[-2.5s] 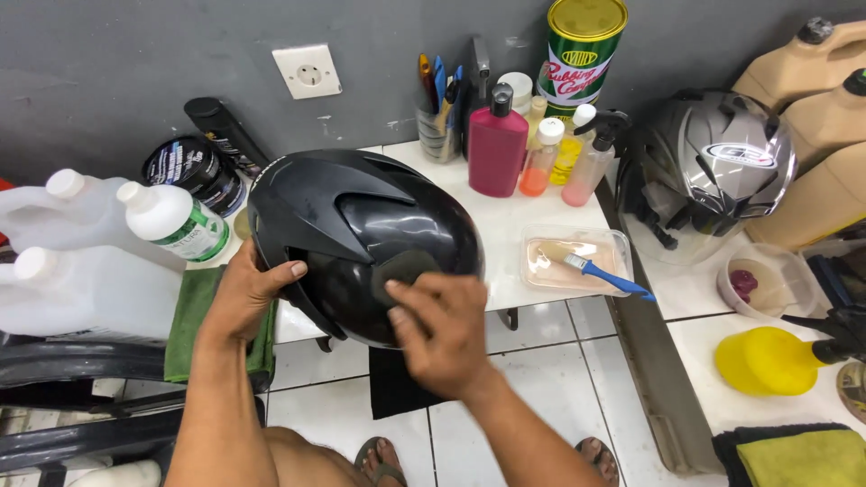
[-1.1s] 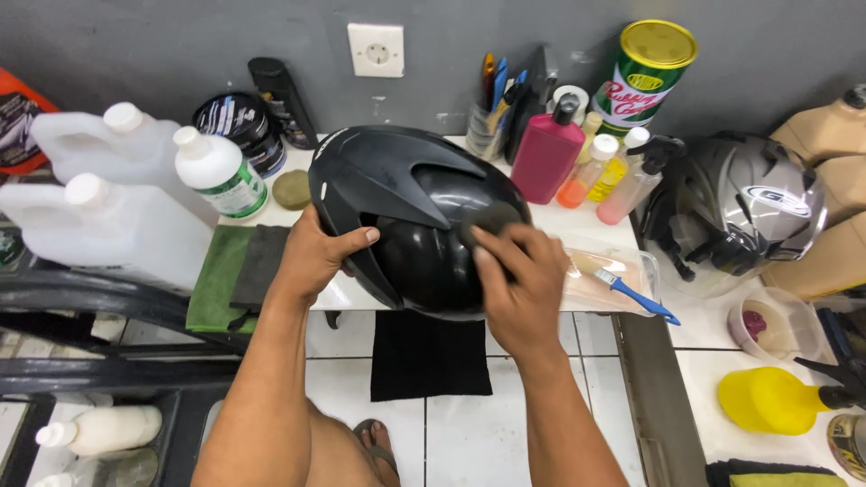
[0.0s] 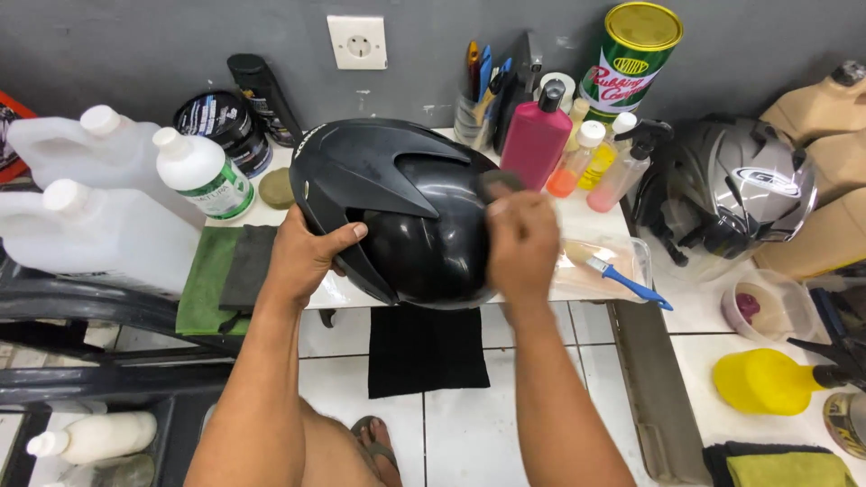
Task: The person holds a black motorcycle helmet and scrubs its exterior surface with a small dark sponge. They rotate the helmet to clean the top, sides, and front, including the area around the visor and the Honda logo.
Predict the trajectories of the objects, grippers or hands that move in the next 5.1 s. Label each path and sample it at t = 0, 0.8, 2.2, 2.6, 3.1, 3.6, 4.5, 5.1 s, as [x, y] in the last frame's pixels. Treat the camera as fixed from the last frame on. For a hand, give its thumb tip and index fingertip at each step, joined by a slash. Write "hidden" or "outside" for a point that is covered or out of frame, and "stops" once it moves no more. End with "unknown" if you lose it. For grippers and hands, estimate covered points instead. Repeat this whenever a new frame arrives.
small dark sponge: [502, 188] [530, 220] [456, 206] [451, 204] [492, 241] [450, 256] [439, 223] [508, 176]
left hand: [369, 225]/[336, 214] [372, 222]/[337, 216] [397, 234]/[362, 250] [400, 235]/[363, 248] [390, 225]/[356, 235] [382, 225]/[350, 234] [379, 228]/[350, 233] [381, 220]/[350, 234]
right hand: [500, 206]/[493, 199] [528, 232]/[528, 222] [462, 231]/[440, 207] [459, 225]/[437, 204] [488, 264]/[477, 252] [444, 275]/[434, 263] [433, 247]/[423, 236] [502, 190]/[499, 179]

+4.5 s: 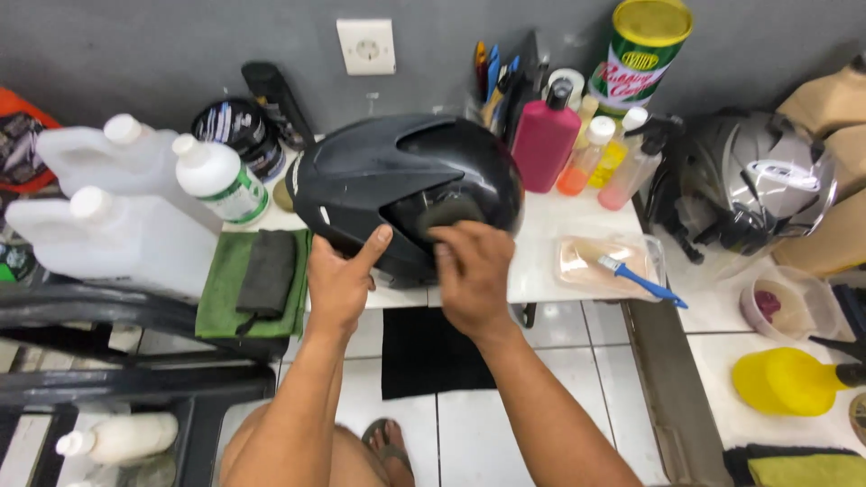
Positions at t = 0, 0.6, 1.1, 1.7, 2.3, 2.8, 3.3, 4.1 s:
black Honda motorcycle helmet: [406, 198] [402, 197] [391, 199] [386, 204] [391, 202] [392, 204] [399, 203] [394, 223]
small dark sponge: [448, 222] [516, 174] [507, 189] [398, 149] [454, 178] [494, 244] [504, 182] [468, 175]
left hand: [389, 227]/[361, 233] [391, 220]/[361, 233] [358, 219]/[334, 219] [352, 219]/[303, 223] [363, 217]/[314, 217] [358, 218]/[313, 213] [359, 214]/[322, 207] [322, 194]/[326, 196]
right hand: [442, 245]/[433, 235] [510, 188]/[507, 177] [504, 203]/[505, 189] [397, 166]/[384, 160] [437, 195]/[428, 185] [483, 267]/[480, 249] [513, 177]/[509, 173] [469, 191]/[460, 168]

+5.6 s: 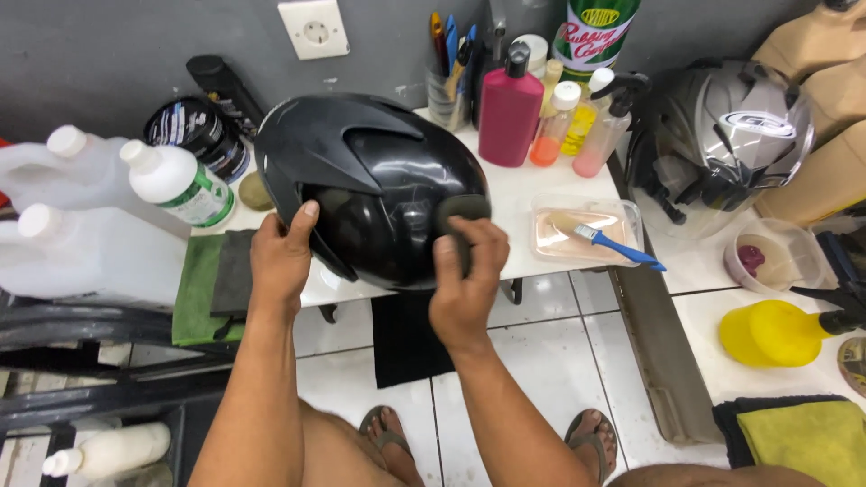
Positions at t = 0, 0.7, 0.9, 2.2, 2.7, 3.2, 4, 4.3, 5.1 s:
small dark sponge: [461, 221] [446, 272] [436, 263] [298, 271] stops
left hand: [312, 197]/[304, 228] [351, 204]/[333, 223] [360, 211]/[343, 227] [282, 273]/[258, 258] [276, 278]/[255, 263] [242, 275]/[243, 259] [335, 229]/[338, 241] [356, 237]/[358, 245] [297, 188]/[272, 193]
right hand: [447, 237]/[452, 224] [449, 267]/[453, 263] [429, 261]/[445, 256] [316, 297]/[328, 282] [309, 321]/[315, 309] [346, 323]/[346, 316] [491, 164]/[499, 153] [501, 157]/[502, 146] [466, 240]/[485, 212]

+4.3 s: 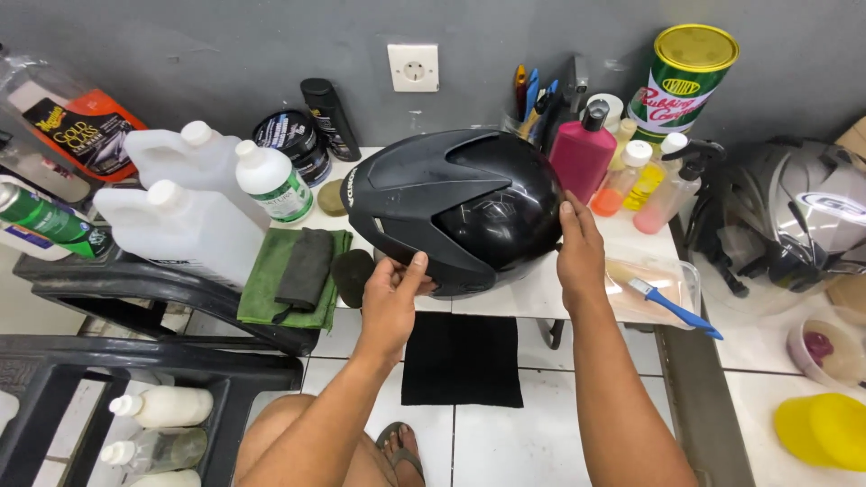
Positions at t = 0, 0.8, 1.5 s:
left hand: [423, 255]/[421, 263] [380, 203]/[354, 205] [361, 198]/[365, 189]
right hand: [568, 204]/[569, 194] [524, 274]/[544, 251] [515, 283]/[534, 261]

